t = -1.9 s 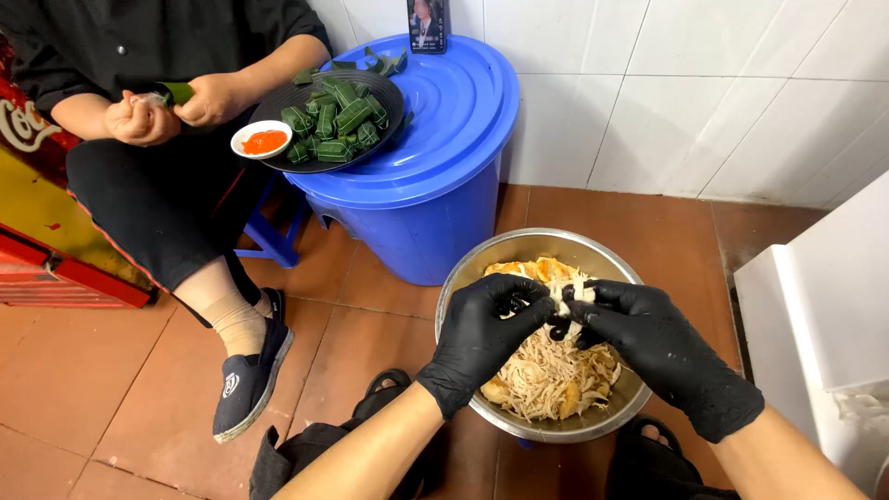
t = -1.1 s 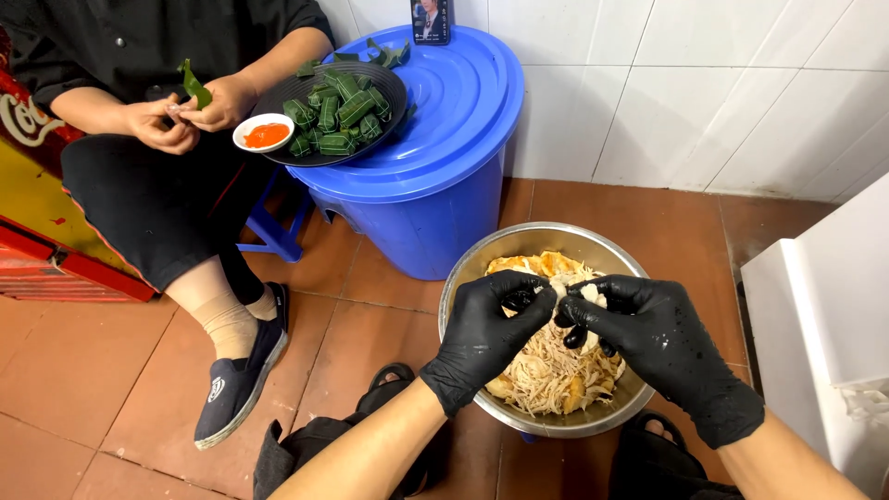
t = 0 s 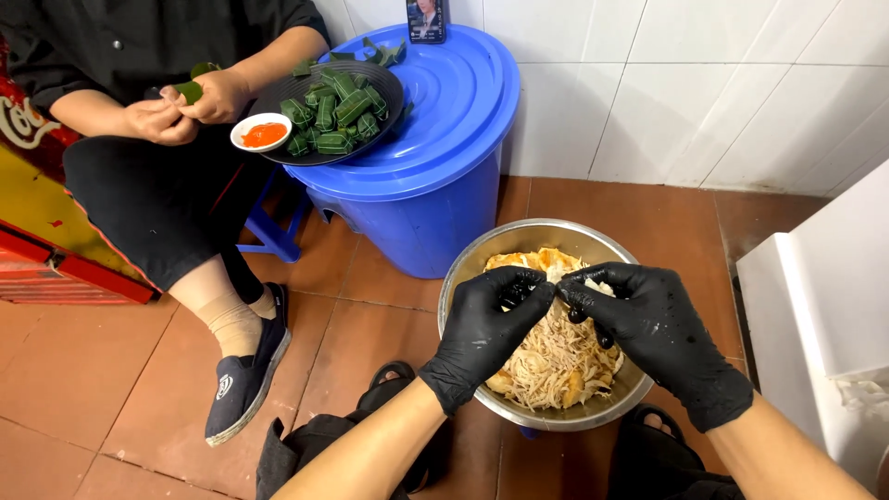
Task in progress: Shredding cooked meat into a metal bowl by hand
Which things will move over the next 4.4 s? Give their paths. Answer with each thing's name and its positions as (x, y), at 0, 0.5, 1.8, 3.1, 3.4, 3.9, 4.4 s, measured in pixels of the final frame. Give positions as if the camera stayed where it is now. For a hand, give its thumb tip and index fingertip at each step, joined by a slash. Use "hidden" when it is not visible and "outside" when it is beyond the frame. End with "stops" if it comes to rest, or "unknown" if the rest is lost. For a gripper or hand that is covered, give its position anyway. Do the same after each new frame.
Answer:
pale cooked chicken piece: (578, 285) (628, 267) (568, 288) (552, 294) (593, 257) (558, 298) (558, 296)
left hand: (552, 288)/(544, 285) (511, 270)/(511, 282) (562, 307)/(554, 302) (544, 312)/(529, 328) (529, 271)/(540, 288) (557, 305)/(547, 306) (559, 306)/(547, 304)
right hand: (567, 286)/(563, 286) (596, 262)/(590, 268) (575, 285)/(573, 270) (560, 312)/(552, 310) (600, 276)/(598, 267) (558, 303)/(570, 306) (555, 299)/(563, 299)

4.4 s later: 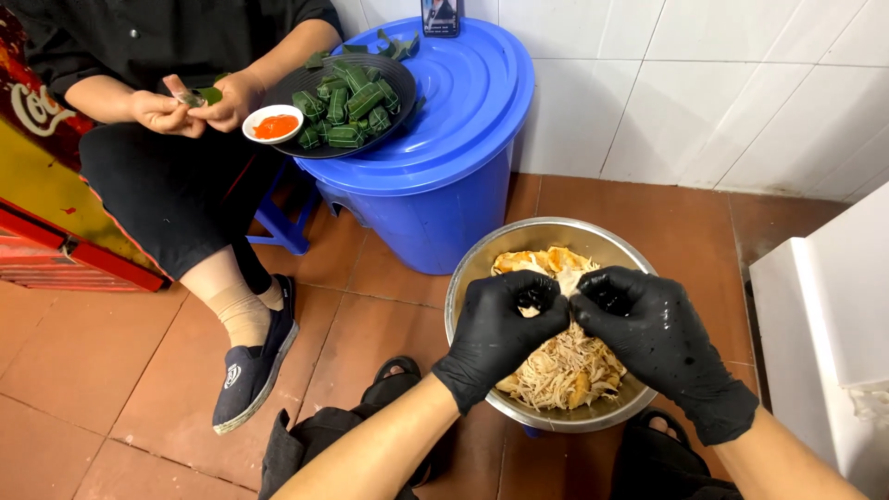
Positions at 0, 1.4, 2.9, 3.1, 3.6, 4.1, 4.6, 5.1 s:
left hand: (570, 306)/(558, 303) (563, 307)/(557, 294) (559, 304)/(544, 299) (541, 324)/(528, 313) (553, 326)/(546, 314) (566, 305)/(556, 304) (557, 306)/(543, 313) (551, 293)/(533, 279)
right hand: (566, 299)/(574, 299) (583, 309)/(580, 298) (585, 318)/(608, 321) (568, 340)/(585, 335) (571, 322)/(575, 315) (579, 292)/(576, 297) (558, 314)/(572, 318) (530, 369)/(551, 353)

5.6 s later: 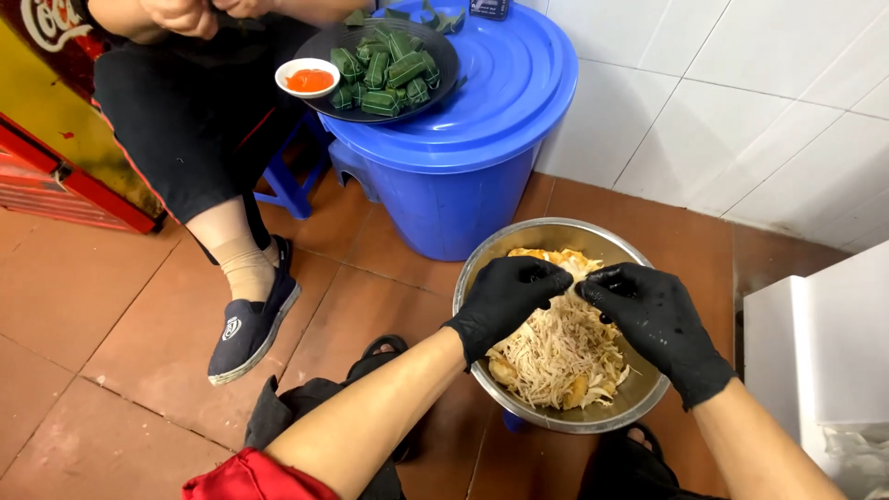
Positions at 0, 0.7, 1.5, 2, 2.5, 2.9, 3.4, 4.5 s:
pale cooked chicken piece: (575, 282) (588, 273) (596, 272) (598, 276) (588, 270) (597, 285) (600, 269) (599, 268)
left hand: (578, 278)/(564, 284) (583, 286)/(569, 286) (576, 273)/(578, 266) (595, 291)/(586, 277) (580, 281)/(575, 273) (580, 292)/(578, 295) (589, 284)/(578, 276) (568, 289)/(568, 291)
right hand: (579, 281)/(587, 283) (581, 290)/(585, 296) (622, 273)/(619, 277) (590, 290)/(600, 289) (600, 297)/(589, 287) (606, 286)/(611, 289) (596, 282)/(604, 287) (618, 278)/(615, 284)

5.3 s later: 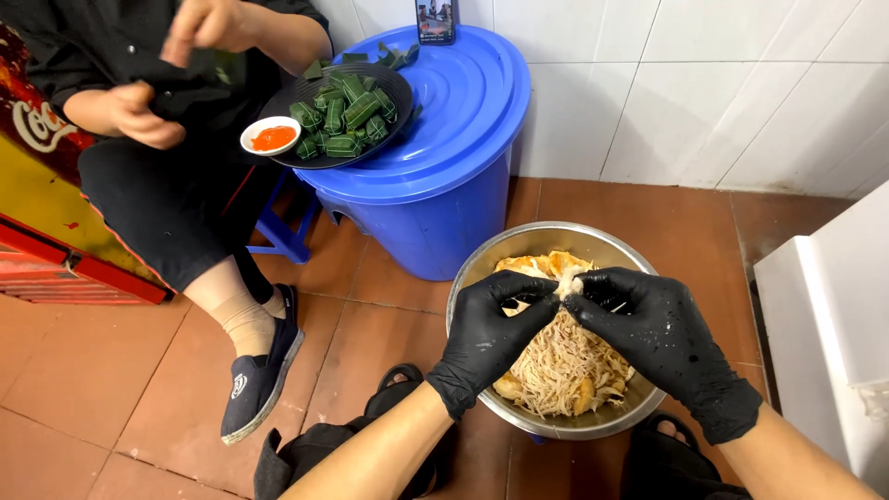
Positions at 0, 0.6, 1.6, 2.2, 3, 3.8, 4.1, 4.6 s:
pale cooked chicken piece: (569, 285) (575, 292) (566, 281) (549, 284) (560, 291) (561, 287) (555, 299) (568, 284)
left hand: (560, 298)/(554, 288) (566, 308)/(554, 310) (546, 287)/(538, 281) (542, 276)/(537, 280) (568, 302)/(552, 291) (566, 290)/(554, 268) (556, 289)/(547, 281) (565, 300)/(560, 289)
right hand: (564, 297)/(574, 295) (563, 299)/(570, 301) (579, 281)/(569, 285) (569, 288)/(568, 289) (556, 308)/(562, 298) (557, 293)/(564, 290) (556, 301)/(563, 284) (565, 293)/(571, 289)

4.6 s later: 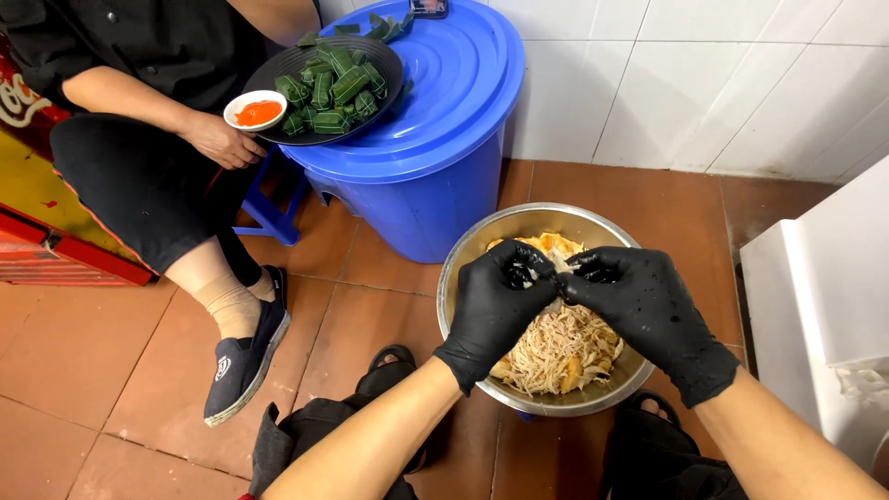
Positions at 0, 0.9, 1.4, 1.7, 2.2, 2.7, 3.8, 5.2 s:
pale cooked chicken piece: (560, 264) (578, 256) (559, 264) (565, 278) (604, 252) (573, 272) (567, 273) hidden
left hand: (557, 281)/(552, 270) (567, 271)/(562, 266) (547, 258)/(547, 255) (558, 275)/(552, 272) (557, 273)/(556, 275) (574, 294)/(567, 293) (570, 294)/(561, 291) (555, 303)/(543, 304)
right hand: (557, 274)/(563, 269) (571, 254)/(578, 271) (559, 277)/(575, 271) (558, 273)/(571, 283) (590, 257)/(594, 271) (559, 281)/(577, 295) (553, 282)/(576, 295) (562, 361)/(570, 342)

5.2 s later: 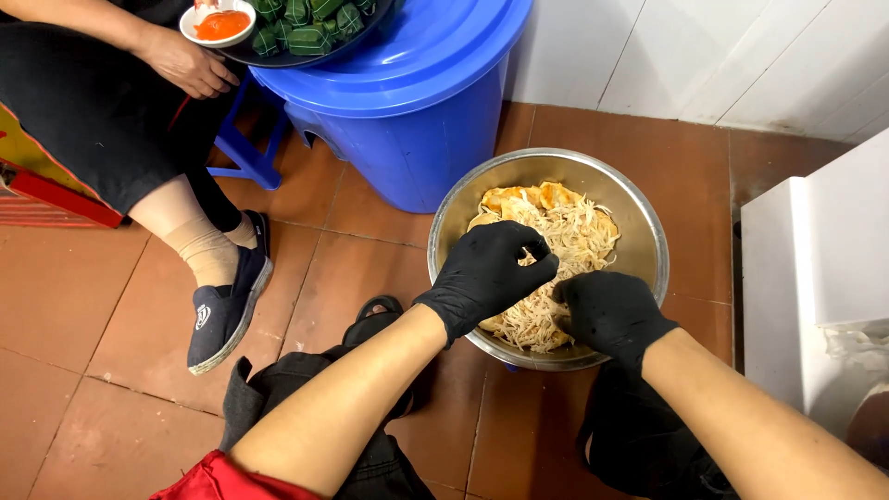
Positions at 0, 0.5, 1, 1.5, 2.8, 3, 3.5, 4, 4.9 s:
chicken piece with golden skin: hidden hidden (569, 239) (574, 236) (601, 231) (559, 216) (585, 221) (582, 218) (579, 213)
left hand: (556, 257)/(542, 257) (547, 252)/(537, 257) (563, 254)/(547, 245) (563, 245)/(560, 245) (525, 189)/(552, 189) (553, 211)/(556, 212) (579, 224)/(578, 217) (570, 216)/(570, 210) (570, 224)/(563, 221)
right hand: (554, 316)/(564, 297) (554, 332)/(555, 304) (575, 243)/(584, 239) (558, 261)/(574, 260) (620, 241)/(610, 228) (579, 238)/(586, 224) (593, 204)/(598, 210) (583, 230)/(581, 217) (573, 222)/(571, 226)

